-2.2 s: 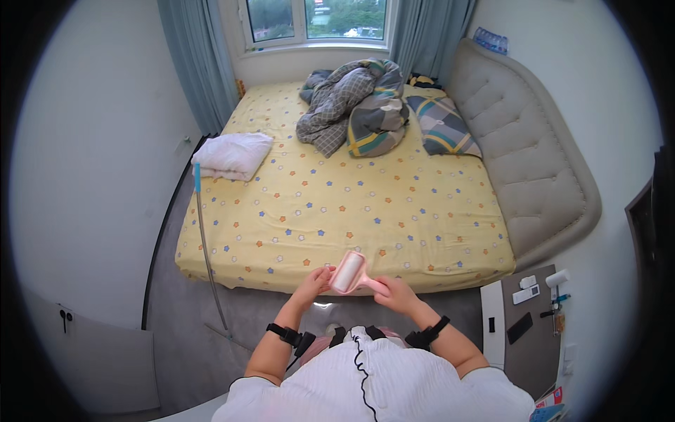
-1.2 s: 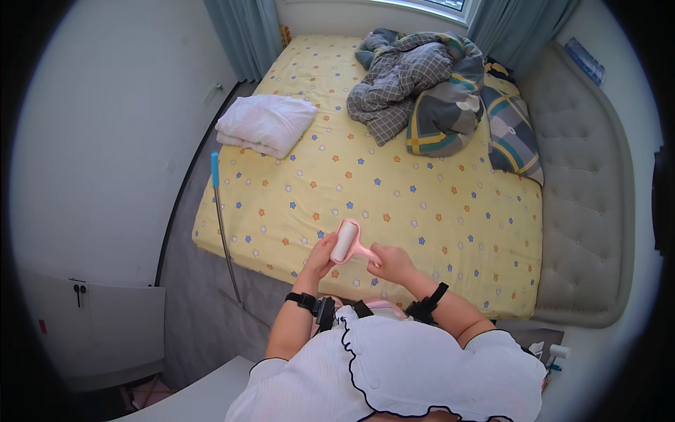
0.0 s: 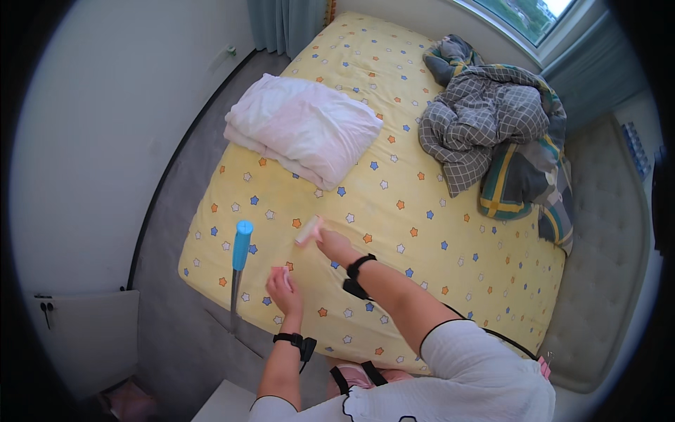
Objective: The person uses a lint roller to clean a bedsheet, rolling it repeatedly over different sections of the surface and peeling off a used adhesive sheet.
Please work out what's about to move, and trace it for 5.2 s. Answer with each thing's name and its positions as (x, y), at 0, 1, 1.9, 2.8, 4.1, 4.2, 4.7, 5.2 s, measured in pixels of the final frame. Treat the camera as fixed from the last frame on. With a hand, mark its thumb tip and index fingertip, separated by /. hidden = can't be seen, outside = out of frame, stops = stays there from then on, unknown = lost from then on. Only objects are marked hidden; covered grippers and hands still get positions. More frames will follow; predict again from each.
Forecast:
pink lint roller: (310, 232) (375, 244) (397, 278) (454, 192) (463, 205) (456, 215) (382, 262) (423, 319)
left hand: (290, 276)/(284, 272) (329, 289)/(331, 296) stops
right hand: (325, 245)/(327, 240) (377, 264)/(380, 262) (397, 282)/(400, 274) (444, 214)/(438, 223) (456, 219)/(451, 227) (448, 232)/(446, 239) (395, 277)/(396, 273) (419, 331)/(420, 326)

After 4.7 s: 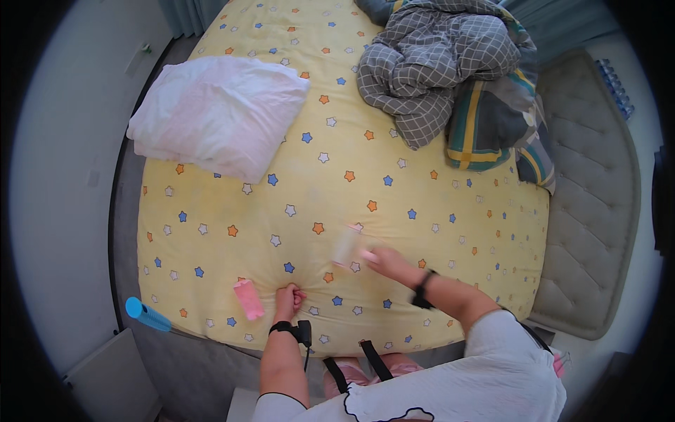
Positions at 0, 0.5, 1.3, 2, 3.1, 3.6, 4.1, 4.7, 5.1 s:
pink lint roller: (349, 247) (409, 299) (415, 263) (421, 300) (498, 376) (521, 364) (533, 406) outside outside
left hand: (295, 288)/(302, 296) (296, 288)/(302, 297) (294, 289)/(299, 298) (301, 289)/(302, 293) (508, 391)/(501, 363) (515, 390)/(516, 363) outside/(518, 413) outside outside
right hand: (367, 263)/(368, 257) (407, 313)/(407, 306) (418, 282)/(419, 269) (427, 319)/(428, 312) (500, 377)/(509, 372) (511, 374)/(520, 369) (555, 401)/(579, 383) (560, 414)/(567, 411) (558, 410)/(562, 405)

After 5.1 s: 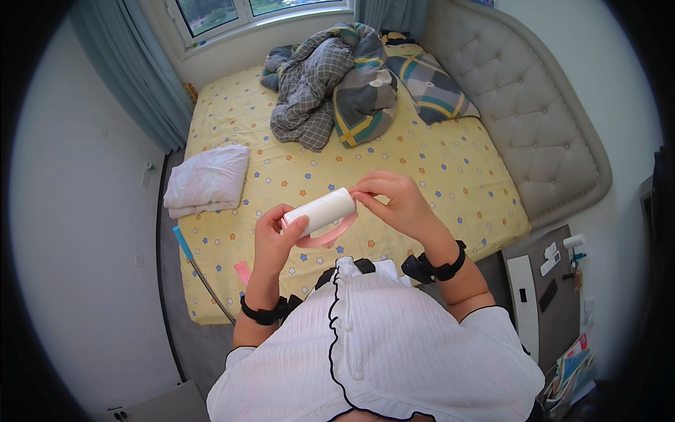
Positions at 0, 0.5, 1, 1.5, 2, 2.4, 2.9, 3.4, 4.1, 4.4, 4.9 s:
pink lint roller: (322, 215) (324, 219) (319, 212) (313, 197) (310, 190) (291, 187) (275, 179) (268, 175) (282, 178) (284, 178) (288, 179)
white adhesive sheet: hidden hidden hidden (333, 177) (326, 173) (296, 205) (294, 208) (298, 206) (309, 207) (306, 201) (307, 201)
left hand: (305, 220)/(302, 219) (309, 225)/(305, 218) (310, 222)/(303, 206) (326, 220)/(317, 199) (317, 207)/(314, 220) (300, 198)/(304, 195) (284, 190)/(289, 189) (275, 184)/(284, 187) (267, 186)/(289, 188) (288, 193)/(299, 190) (283, 191)/(304, 192)
right hand: (360, 199)/(356, 192) (361, 199)/(362, 191) (345, 197)/(341, 184) (339, 174)/(334, 171) (348, 164)/(343, 162) (329, 222)/(319, 219) (342, 232)/(334, 229) (351, 228)/(347, 225) (361, 220)/(360, 218) (360, 214)/(360, 213) (357, 210)/(348, 202)

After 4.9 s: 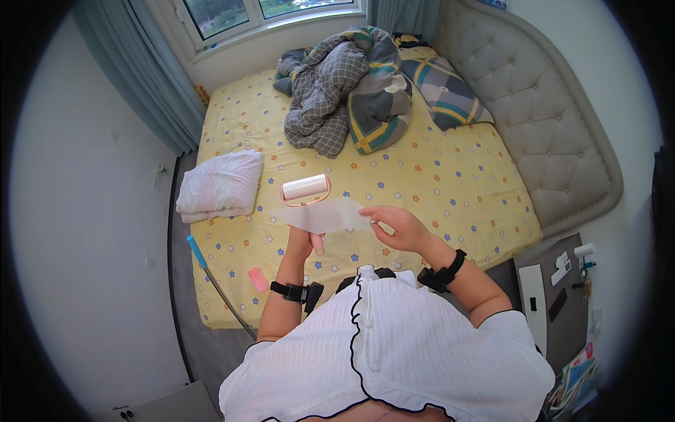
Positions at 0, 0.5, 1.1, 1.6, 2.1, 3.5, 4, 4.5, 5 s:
pink lint roller: (306, 191) (310, 193) (312, 187) (318, 185) (315, 186) (317, 187) (316, 189) (320, 194) (323, 190)
white adhesive sheet: (327, 216) (342, 217) (349, 219) (354, 224) (355, 222) (347, 211) (349, 206) (348, 208) (353, 203)
left hand: (301, 204)/(322, 204) (326, 205)/(327, 205) (335, 207)/(330, 201) (341, 209)/(334, 204) (342, 212)/(331, 210) (346, 215)/(334, 210) (348, 212)/(333, 212) (343, 206)/(336, 209) (349, 209)/(342, 201)
right hand: (376, 226)/(368, 217) (367, 225)/(359, 218) (374, 230)/(363, 207) (367, 225)/(355, 220) (362, 229)/(350, 222) (354, 213)/(351, 204) (361, 205)/(365, 205) (357, 219)/(354, 209) (359, 202)/(361, 195)

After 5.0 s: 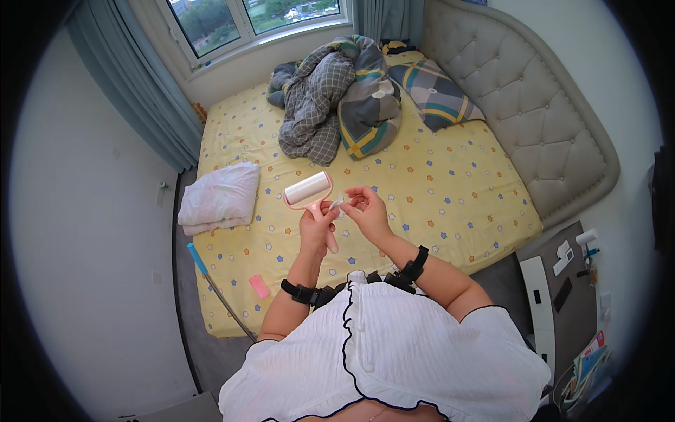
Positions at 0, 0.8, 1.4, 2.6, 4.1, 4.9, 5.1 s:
pink lint roller: (310, 193) (313, 200) (317, 201) (318, 192) (315, 206) (312, 249) (269, 238)
left hand: (336, 209)/(329, 203) (331, 206)/(330, 204) (343, 211)/(340, 207) (339, 211)/(339, 203) (323, 207)/(334, 220) (312, 310)/(322, 314) (310, 299)/(317, 305)
right hand: (344, 202)/(346, 195) (350, 221)/(336, 211) (350, 214)/(351, 213) (348, 204)/(351, 206) (335, 233)/(342, 224) (331, 251)/(332, 248) (288, 239)/(288, 239)

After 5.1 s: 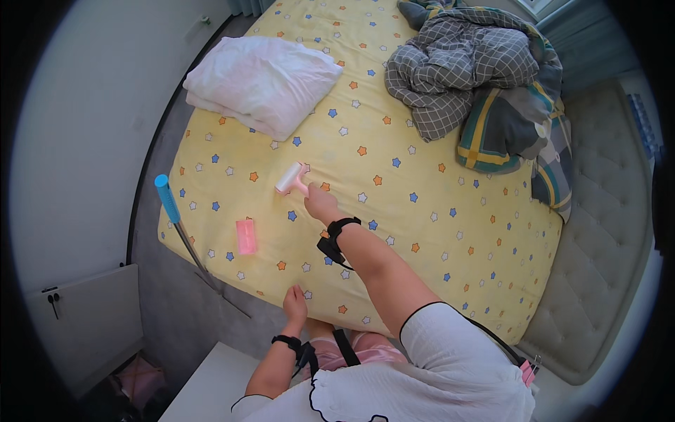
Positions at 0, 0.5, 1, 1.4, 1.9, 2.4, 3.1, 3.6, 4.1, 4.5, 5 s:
pink lint roller: (292, 179) (419, 302) (366, 101) (384, 239) (382, 171) (385, 106) (419, 142) (456, 138) (416, 214) (389, 266) (450, 212)
left hand: (297, 284)/(301, 292) (316, 211)/(314, 226) (317, 209)/(313, 224) (316, 212)/(313, 228) (312, 213)/(309, 229) (318, 212)/(314, 228) (316, 212)/(313, 228) (315, 212)/(311, 228) (308, 213)/(305, 229) stops
right hand: (316, 199)/(315, 196) (427, 318)/(430, 315) (361, 131)/(364, 117) (379, 264)/(386, 248) (377, 198)/(382, 177) (384, 135)/(389, 119) (413, 165)/(415, 159) (444, 155)/(450, 142) (400, 240)/(415, 224) (377, 271)/(392, 263) (433, 226)/(442, 222)

